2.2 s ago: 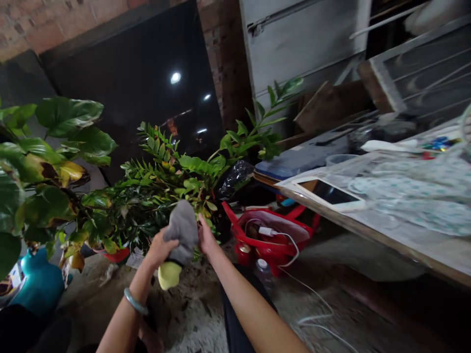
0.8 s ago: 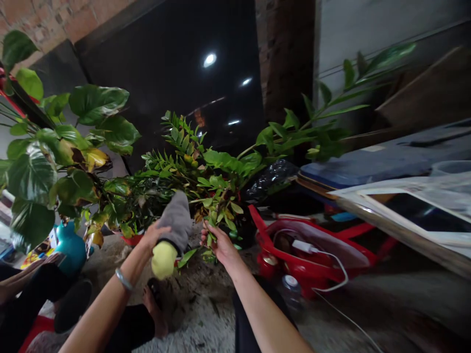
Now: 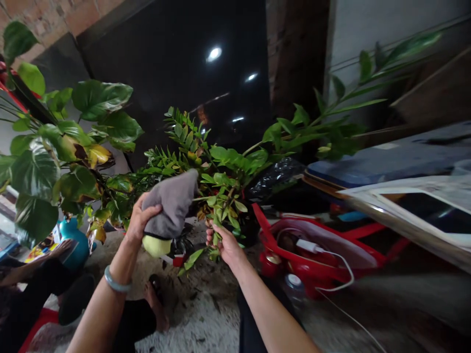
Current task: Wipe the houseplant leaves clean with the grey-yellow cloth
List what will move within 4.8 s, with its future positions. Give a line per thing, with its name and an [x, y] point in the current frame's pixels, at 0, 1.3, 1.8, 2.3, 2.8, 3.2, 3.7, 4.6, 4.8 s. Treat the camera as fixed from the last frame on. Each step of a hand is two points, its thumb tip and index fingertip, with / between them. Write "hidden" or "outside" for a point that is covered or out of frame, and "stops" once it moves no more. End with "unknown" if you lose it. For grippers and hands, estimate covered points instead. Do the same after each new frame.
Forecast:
grey-yellow cloth: [169, 210] [175, 245] [166, 215] [160, 220] [138, 225] [121, 229] [133, 217] [170, 252] [148, 207]
left hand: [165, 209]/[162, 201] [175, 231]/[174, 224] [167, 211]/[163, 206] [160, 216]/[157, 209] unknown

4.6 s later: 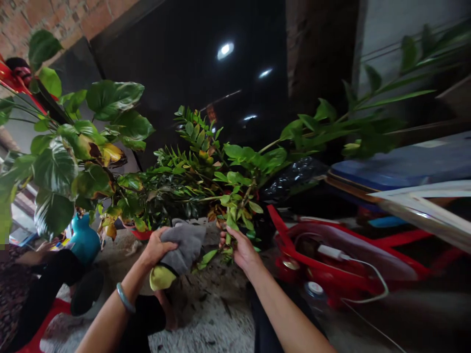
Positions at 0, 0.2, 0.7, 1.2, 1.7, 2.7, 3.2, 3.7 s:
grey-yellow cloth: [182, 250] [160, 204] [170, 200] [183, 257] [168, 259] [177, 260] [183, 257] [169, 252]
left hand: [176, 243]/[174, 232] [158, 206]/[154, 193] [167, 200]/[165, 190] [179, 251]/[181, 239] [159, 250]/[159, 238] [178, 253]/[173, 245] [180, 248]/[181, 238] [167, 246]/[164, 239]

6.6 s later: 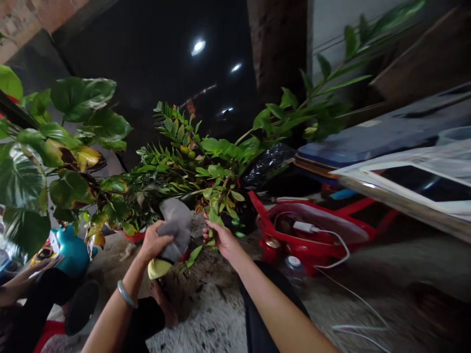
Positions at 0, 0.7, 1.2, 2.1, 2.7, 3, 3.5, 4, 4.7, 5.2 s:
grey-yellow cloth: [174, 235] [169, 228] [177, 241] [173, 247] [174, 254] [155, 210] [133, 213] [118, 222] [153, 232] [162, 206]
left hand: [170, 233]/[169, 226] [168, 223]/[165, 214] [174, 234]/[172, 225] [171, 244]/[169, 234] [168, 245]/[166, 236] [156, 220]/[151, 215] [131, 220]/[125, 207] [118, 222]/[113, 216] [154, 236]/[153, 225] [164, 213]/[163, 205]

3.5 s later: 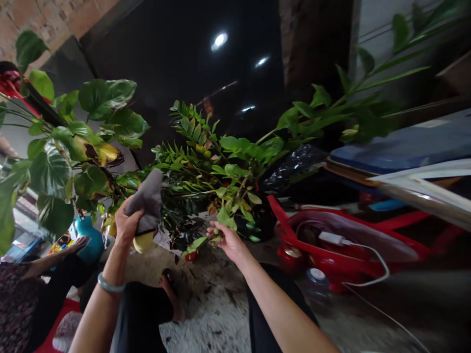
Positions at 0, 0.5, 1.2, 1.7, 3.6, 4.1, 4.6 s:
grey-yellow cloth: [147, 207] [133, 214] [165, 226] [175, 202] [195, 238] [202, 243] [201, 261]
left hand: [146, 213]/[140, 201] [133, 214]/[129, 209] [167, 230]/[165, 220] [177, 209]/[176, 201] [194, 227]/[191, 219] [204, 241]/[201, 231] [200, 275]/[195, 260]

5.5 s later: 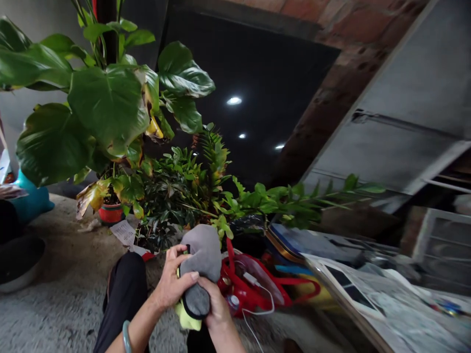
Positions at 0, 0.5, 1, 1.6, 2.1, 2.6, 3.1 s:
grey-yellow cloth: [200, 270] [167, 238] [173, 228] [190, 258] [207, 281] [193, 288] [193, 287]
right hand: [196, 277]/[195, 272] [165, 226]/[160, 231] [171, 222]/[169, 224] [185, 269]/[193, 255] [222, 270]/[216, 268] [194, 286]/[195, 271] [194, 285]/[192, 280]

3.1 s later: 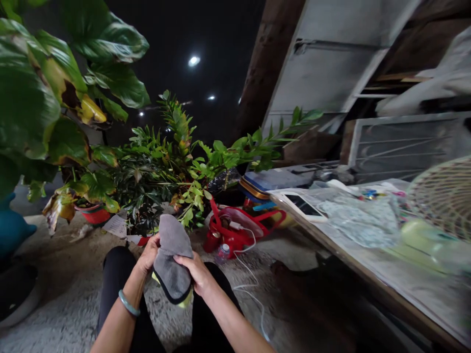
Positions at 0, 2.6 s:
grey-yellow cloth: [174, 259] [150, 238]
left hand: [177, 252]/[173, 240] [133, 214]/[135, 214]

